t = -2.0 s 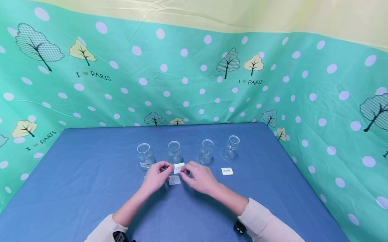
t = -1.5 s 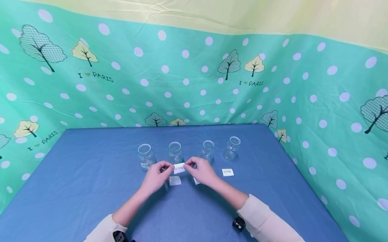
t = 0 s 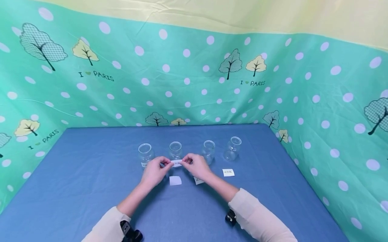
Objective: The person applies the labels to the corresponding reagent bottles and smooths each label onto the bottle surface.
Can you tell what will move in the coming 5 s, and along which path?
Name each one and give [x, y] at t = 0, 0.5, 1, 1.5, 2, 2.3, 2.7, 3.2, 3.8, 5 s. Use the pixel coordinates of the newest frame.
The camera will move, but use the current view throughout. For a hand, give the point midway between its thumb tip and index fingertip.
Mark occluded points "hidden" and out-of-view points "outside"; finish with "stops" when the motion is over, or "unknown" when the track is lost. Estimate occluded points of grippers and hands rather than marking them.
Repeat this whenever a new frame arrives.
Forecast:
left hand: [169, 165] [169, 164] [168, 164] [167, 161] [168, 158] [168, 158] [168, 159] [168, 159] [166, 160] [194, 181]
right hand: [179, 163] [178, 162] [178, 162] [179, 157] [176, 156] [178, 154] [178, 157] [178, 157] [181, 157] [200, 179]

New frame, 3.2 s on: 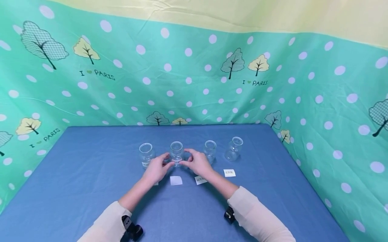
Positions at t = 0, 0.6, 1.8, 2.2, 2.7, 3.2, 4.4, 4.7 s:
white handwritten label: [201, 180] [201, 180] [201, 179] [201, 179] [201, 179] [202, 174] [200, 166] [198, 170]
left hand: [169, 159] [167, 160] [195, 181] [196, 183] [195, 183] [195, 177] [193, 172] [196, 173]
right hand: [179, 157] [182, 157] [202, 179] [201, 180] [201, 181] [202, 176] [198, 170] [197, 172]

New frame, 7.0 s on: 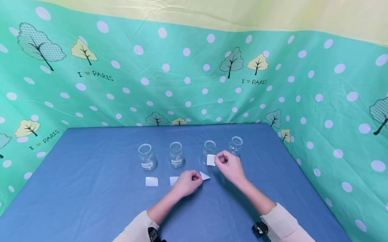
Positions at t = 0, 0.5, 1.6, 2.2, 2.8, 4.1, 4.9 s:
white handwritten label: [211, 160] [210, 162] [208, 164] [203, 166] [202, 163] [206, 163] [211, 162]
left hand: [199, 182] [198, 185] [195, 178] [198, 168] [196, 165] [199, 165] [205, 164]
right hand: [214, 159] [213, 161] [210, 163] [205, 166] [203, 169] [208, 165] [214, 163]

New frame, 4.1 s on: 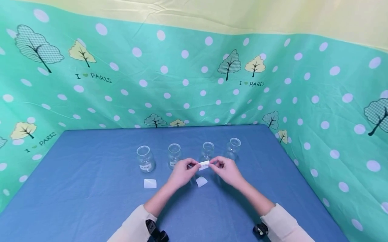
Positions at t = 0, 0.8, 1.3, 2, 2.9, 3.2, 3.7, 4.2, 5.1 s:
left hand: [198, 167] [203, 165] [203, 164] [202, 163] [202, 155] [201, 156] [201, 157] [200, 156] [221, 175]
right hand: [207, 166] [213, 164] [212, 163] [212, 160] [210, 156] [211, 157] [211, 157] [213, 156] [227, 171]

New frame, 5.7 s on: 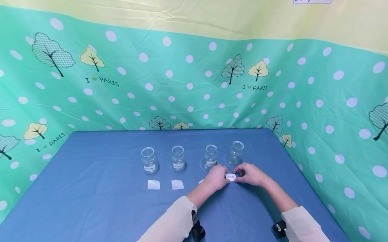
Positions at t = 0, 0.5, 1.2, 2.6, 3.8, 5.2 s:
white handwritten label: [230, 177] [230, 177] [232, 174] [227, 168] [225, 171] [227, 165]
left hand: [227, 179] [225, 180] [227, 175] [224, 175] [225, 174] [222, 172]
right hand: [233, 178] [232, 179] [233, 177] [229, 171] [224, 173] [229, 164]

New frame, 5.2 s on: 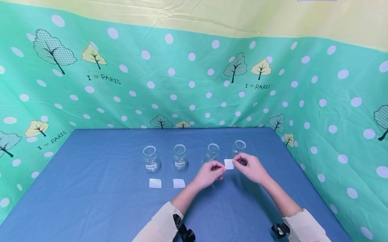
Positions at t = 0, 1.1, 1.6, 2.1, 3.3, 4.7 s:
white handwritten label: [229, 164] [239, 157] [236, 157] [235, 158] [233, 159] [232, 161]
white label backing paper: hidden [232, 168] [230, 178] [228, 180] stops
left hand: [224, 171] [229, 174] [226, 184] [223, 188] [228, 167] [227, 163]
right hand: [231, 163] [242, 156] [240, 157] [239, 158] [236, 159] [235, 166]

